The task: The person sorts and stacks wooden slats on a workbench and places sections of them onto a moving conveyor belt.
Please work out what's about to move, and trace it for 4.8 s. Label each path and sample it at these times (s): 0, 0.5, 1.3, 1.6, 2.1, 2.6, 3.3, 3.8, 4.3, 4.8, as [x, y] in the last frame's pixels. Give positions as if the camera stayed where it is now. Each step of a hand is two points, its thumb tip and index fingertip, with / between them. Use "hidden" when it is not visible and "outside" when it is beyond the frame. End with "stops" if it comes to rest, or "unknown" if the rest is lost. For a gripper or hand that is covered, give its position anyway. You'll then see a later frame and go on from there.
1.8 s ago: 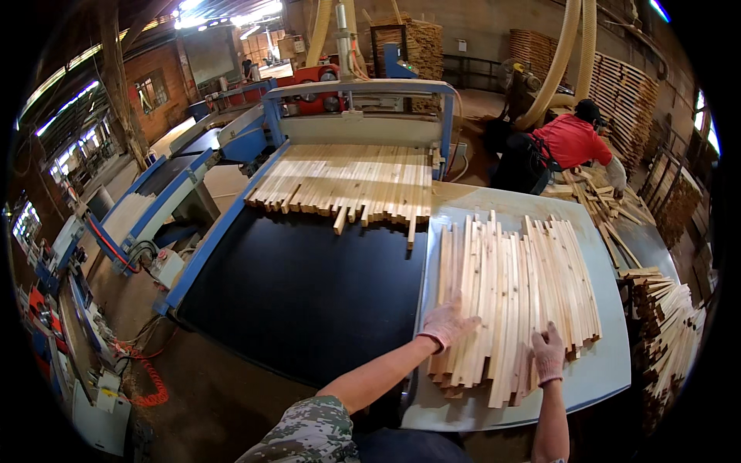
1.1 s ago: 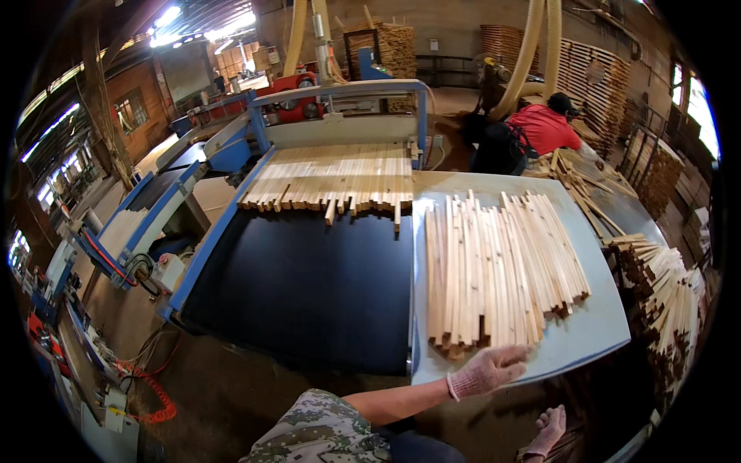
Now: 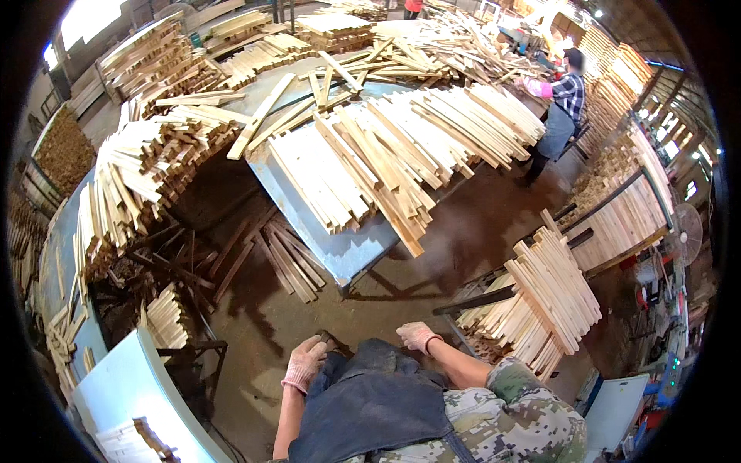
bundle of pale wooden slats: [365, 176] [365, 176] [382, 163] [371, 160] [366, 159] [363, 169] [370, 178] [374, 176] stops
left hand: [324, 345]/[320, 339] [309, 284]/[313, 282] [363, 183]/[348, 183] [362, 186]/[351, 190] [349, 208]/[345, 213] [355, 206]/[350, 216] [402, 231]/[389, 243] [397, 227]/[386, 230] [400, 211]/[383, 215] [379, 202]/[373, 208]
right hand: [396, 332]/[400, 333] [421, 283]/[424, 285] [411, 196]/[419, 185] [376, 188]/[388, 175] [380, 185]/[387, 167] [358, 211]/[356, 199] [411, 212]/[414, 216] [406, 210]/[408, 214] [401, 212]/[404, 207] [407, 212]/[406, 210]

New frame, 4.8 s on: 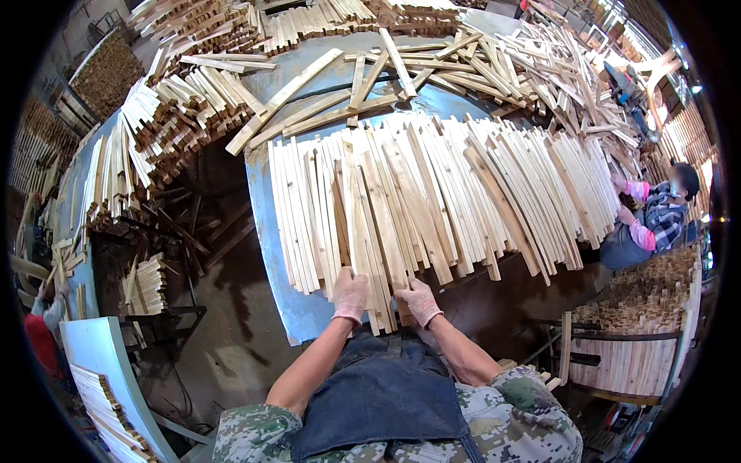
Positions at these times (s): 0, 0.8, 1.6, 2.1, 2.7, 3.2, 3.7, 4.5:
bundle of pale wooden slats: [370, 237] [348, 241] [351, 240] [355, 242] [355, 242] [324, 227] [148, 299] [112, 430]
left hand: [361, 276]/[355, 278] [321, 292]/[316, 278] [316, 276]/[306, 270] [325, 249]/[305, 238] [339, 244]/[327, 230] [306, 245]/[278, 225] [167, 348]/[143, 331] [131, 452]/[129, 457]
right hand: [397, 291]/[400, 284] [373, 286]/[386, 281] [415, 239]/[422, 230] [384, 243]/[391, 245] [370, 236]/[390, 243] [343, 226]/[363, 226] [178, 306]/[199, 295] [110, 428]/[109, 411]

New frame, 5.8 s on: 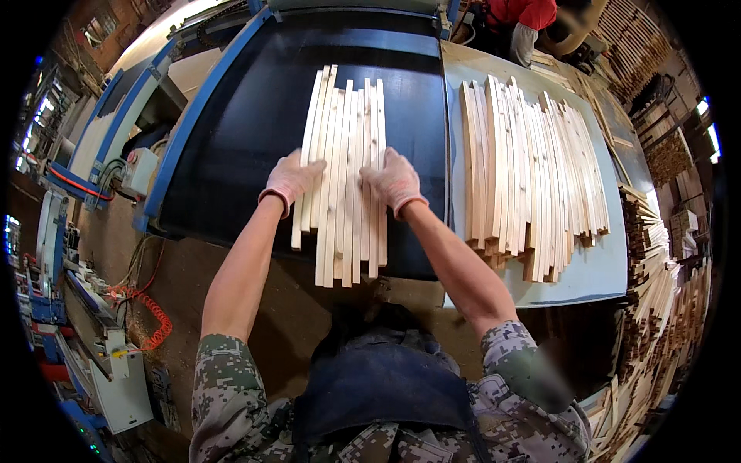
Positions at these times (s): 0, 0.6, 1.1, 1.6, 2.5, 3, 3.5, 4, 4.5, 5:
single tan wooden slat: hidden hidden [368, 172] [361, 178] [382, 226] [428, 351] outside outside hidden hidden
left hand: [324, 164]/[315, 157] [334, 144]/[324, 114] [365, 104]/[357, 93] [368, 100]/[363, 95] [374, 78]/[382, 84] [520, 211]/[534, 197] [449, 451]/[455, 439] [395, 432]/[398, 430] [388, 403]/[398, 393] [282, 214]/[283, 187]
right hand: [366, 169]/[387, 160] [358, 283]/[362, 239] [356, 286]/[360, 249] [352, 290]/[371, 254] [391, 339]/[414, 320] [366, 405]/[384, 389] outside outside [419, 460]/[431, 456] [401, 281]/[414, 270]

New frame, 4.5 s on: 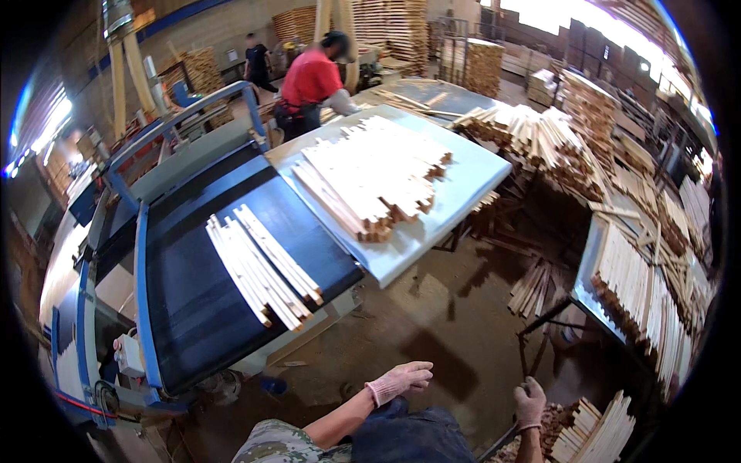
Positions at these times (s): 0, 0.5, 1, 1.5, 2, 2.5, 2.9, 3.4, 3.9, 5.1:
bundle of pale wooden slats: [261, 266] [261, 266] [260, 263] [235, 270] [180, 306] [165, 308] [164, 308] stops
left hand: [427, 373]/[431, 366] [244, 307]/[234, 295] [258, 293]/[235, 289] [242, 297]/[221, 290] [189, 326]/[171, 322] [180, 328]/[165, 322] [177, 328]/[162, 321] [230, 280]/[223, 269] [324, 234]/[314, 226] [359, 202]/[334, 204]
right hand: [520, 392]/[525, 382] [340, 289]/[345, 280] [280, 253]/[294, 248] [251, 274]/[267, 276] [197, 307]/[205, 309] [182, 322]/[188, 317] [195, 323]/[200, 313] [272, 246]/[273, 240] [381, 176]/[379, 176] [381, 171]/[397, 177]

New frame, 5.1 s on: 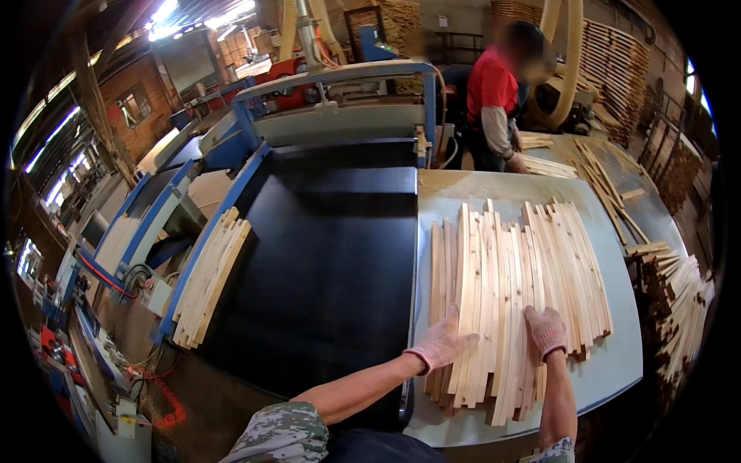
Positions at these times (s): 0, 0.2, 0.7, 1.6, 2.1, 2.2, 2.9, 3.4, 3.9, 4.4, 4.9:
bundle of pale wooden slats: [496, 307] [492, 304] [468, 298] [273, 294] [252, 291] stops
wide batch of wooden slats: [565, 272] [565, 272] [565, 272] [565, 272] [565, 272] [565, 272] [565, 272] [565, 272] [489, 302] [466, 307] [399, 304]
left hand: [475, 337]/[450, 308] [479, 336]/[453, 306] [437, 330]/[415, 294] [250, 315]/[242, 300] [239, 308]/[226, 285] [239, 309]/[226, 285] [237, 303]/[227, 280] [368, 333]/[366, 309] [416, 340]/[401, 311] [406, 345]/[392, 309] [336, 344]/[312, 312]
right hand: [529, 308]/[542, 319] [531, 309]/[545, 320] [504, 298]/[525, 309] [291, 309]/[309, 316] [265, 300]/[284, 305] [266, 301]/[285, 305] [317, 353]/[332, 336] [556, 365]/[578, 362] [579, 345]/[579, 348] [544, 301]/[560, 304] [471, 309]/[491, 292]

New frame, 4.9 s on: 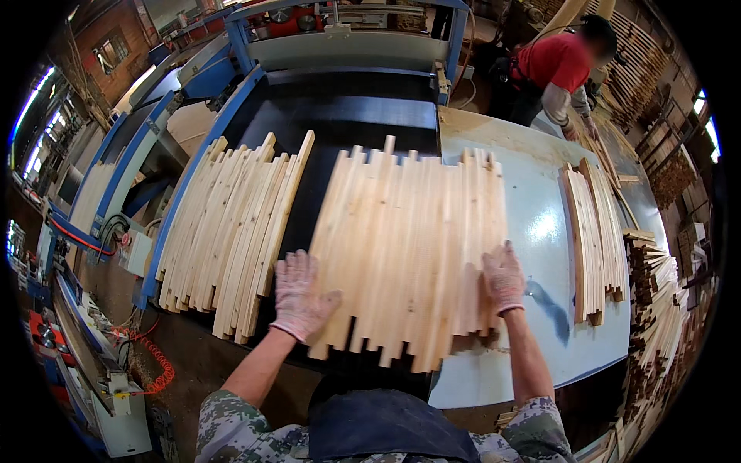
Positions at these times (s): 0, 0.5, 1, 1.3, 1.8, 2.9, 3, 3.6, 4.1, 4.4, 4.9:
wide batch of wooden slats: [405, 249] [371, 247] [358, 246] stops
small bunch of wooden slats: [486, 243] [455, 240] [497, 266] [518, 282] [510, 277] stops
single wooden slat: hidden hidden hidden hidden [432, 240] [461, 246] [465, 251] [459, 263] [459, 261] [460, 266] [455, 285]
left hand: [340, 296]/[311, 258] [297, 289]/[268, 257] [294, 286]/[268, 255] [286, 282]/[264, 254] [291, 284]/[266, 255] [185, 278]/[164, 264] [178, 274]/[155, 261] [136, 256]/[119, 245] [136, 254]/[117, 245] [180, 262]/[183, 247] [320, 332]/[333, 318]
right hand: [484, 260]/[503, 243] [439, 243]/[472, 218] [482, 254]/[506, 230] [486, 270]/[509, 251] [422, 243]/[434, 243] [463, 266]/[468, 248] [472, 272]/[478, 250] [459, 303]/[476, 287] [457, 296]/[468, 291] [458, 298]/[469, 291] [455, 304]/[468, 287]

